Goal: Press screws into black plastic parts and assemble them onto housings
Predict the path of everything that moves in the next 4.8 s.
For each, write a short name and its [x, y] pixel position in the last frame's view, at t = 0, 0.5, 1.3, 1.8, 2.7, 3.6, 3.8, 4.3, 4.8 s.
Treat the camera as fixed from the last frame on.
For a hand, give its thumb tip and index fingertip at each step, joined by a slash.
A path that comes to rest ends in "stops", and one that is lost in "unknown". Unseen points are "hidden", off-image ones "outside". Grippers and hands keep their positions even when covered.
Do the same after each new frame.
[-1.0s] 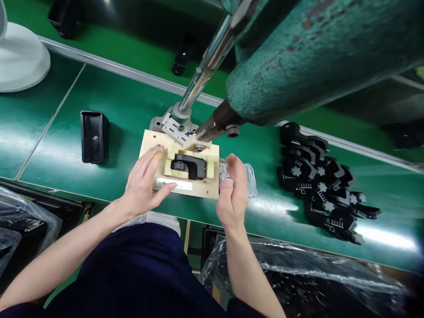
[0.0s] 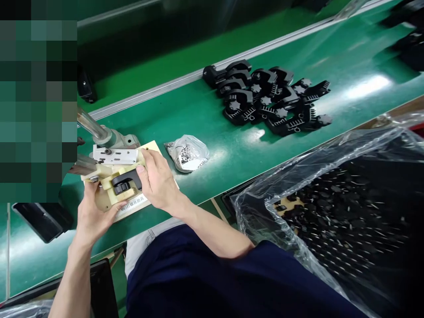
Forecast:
small metal screw: hidden hidden [151, 203] [130, 216] [116, 208] [100, 177] [103, 175] hidden hidden
left hand: [127, 199]/[101, 170] [123, 198]/[96, 171] [128, 226]/[121, 211] [127, 218]/[123, 207] [113, 211]/[111, 201] [99, 180]/[74, 159] [100, 180]/[78, 158] [102, 175]/[75, 154] [106, 173]/[84, 153]
right hand: [137, 164]/[136, 148] [186, 153]/[184, 156] [149, 200]/[152, 206] [140, 217]/[125, 222] [125, 198]/[120, 203] [105, 174]/[109, 172] [106, 176]/[107, 172] [107, 171]/[113, 175] [106, 171]/[111, 175]

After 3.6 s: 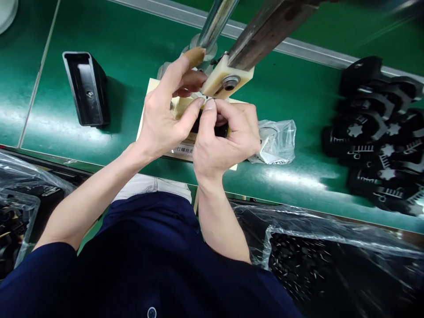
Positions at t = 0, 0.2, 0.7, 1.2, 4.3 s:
left hand: [213, 100]/[218, 34] [216, 100]/[219, 38] [218, 96]/[222, 26] [215, 98]/[222, 40] [103, 144]/[97, 125]
right hand: [210, 99]/[201, 100] [201, 103]/[193, 99] [214, 96]/[205, 107] [217, 95]/[208, 105] [296, 96]/[289, 84]

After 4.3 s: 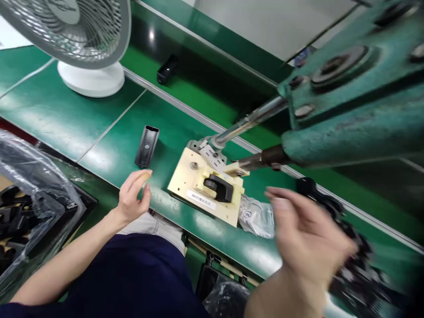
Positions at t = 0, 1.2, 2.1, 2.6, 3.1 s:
black plastic clamp part: [219, 187] [265, 229] [229, 235] [162, 235] [140, 241]
black rectangular housing: [147, 147] [122, 187] [163, 243] [141, 237] [126, 262]
left hand: [146, 182]/[154, 172] [123, 175]/[133, 167] [161, 227]/[178, 228] [150, 214]/[149, 223] [131, 224]/[139, 245]
right hand: [268, 198]/[264, 189] [277, 257]/[265, 236] [238, 245]/[217, 238] [160, 240]/[167, 246] [153, 241]/[156, 248]

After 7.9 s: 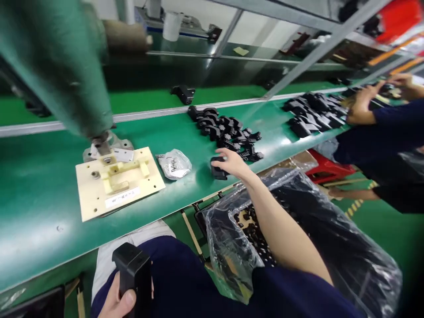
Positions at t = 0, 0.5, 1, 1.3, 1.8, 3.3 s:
black rectangular housing: [134, 277] [140, 288] [117, 282] [109, 291] [108, 310] [159, 234]
black plastic clamp part: [219, 168] [224, 178] [157, 275] [156, 266] [125, 281] [209, 209]
left hand: [131, 284]/[145, 270] [132, 280]/[141, 279] [98, 270]/[118, 274] [80, 271]/[108, 271] [92, 272]/[104, 295] unknown
right hand: [210, 162]/[211, 153] [208, 171]/[209, 170] [151, 274]/[150, 267] [142, 282]/[145, 283] [126, 285]/[130, 282] [156, 250]/[156, 227]

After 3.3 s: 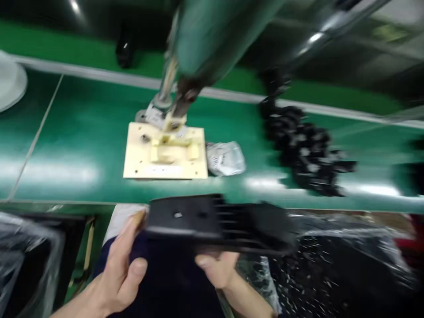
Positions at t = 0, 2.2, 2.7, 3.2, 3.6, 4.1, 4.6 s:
black rectangular housing: [182, 221] [221, 64] [221, 64] hidden hidden hidden hidden
black plastic clamp part: [258, 228] [232, 60] [232, 60] hidden hidden hidden hidden
black rectangular housing: [126, 46] hidden hidden [89, 236] [71, 242] [81, 240] [87, 236]
black plastic clamp part: hidden [306, 180] [219, 237] [150, 250] [144, 245] [154, 242] [162, 239]
right hand: [197, 244]/[199, 220] [311, 190]/[293, 177] [229, 233]/[211, 228] [149, 265]/[140, 240] [148, 248]/[131, 248] [155, 245]/[143, 244] [159, 246]/[169, 247]

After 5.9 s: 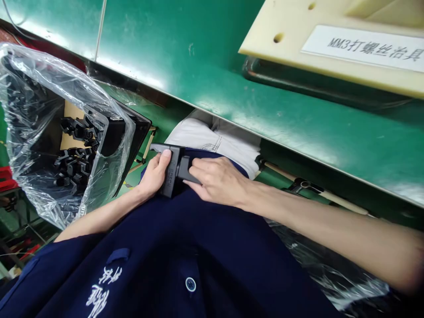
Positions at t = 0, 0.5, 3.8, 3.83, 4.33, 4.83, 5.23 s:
black plastic clamp part: [188, 170] [179, 168] hidden hidden hidden hidden hidden
black ribbed part with round spoked end: hidden hidden hidden hidden [58, 155] [186, 165] [192, 187]
black knob screw: hidden hidden hidden hidden hidden [270, 200] [223, 192]
right hand: [186, 178]/[194, 176] [189, 166]/[192, 170] unknown

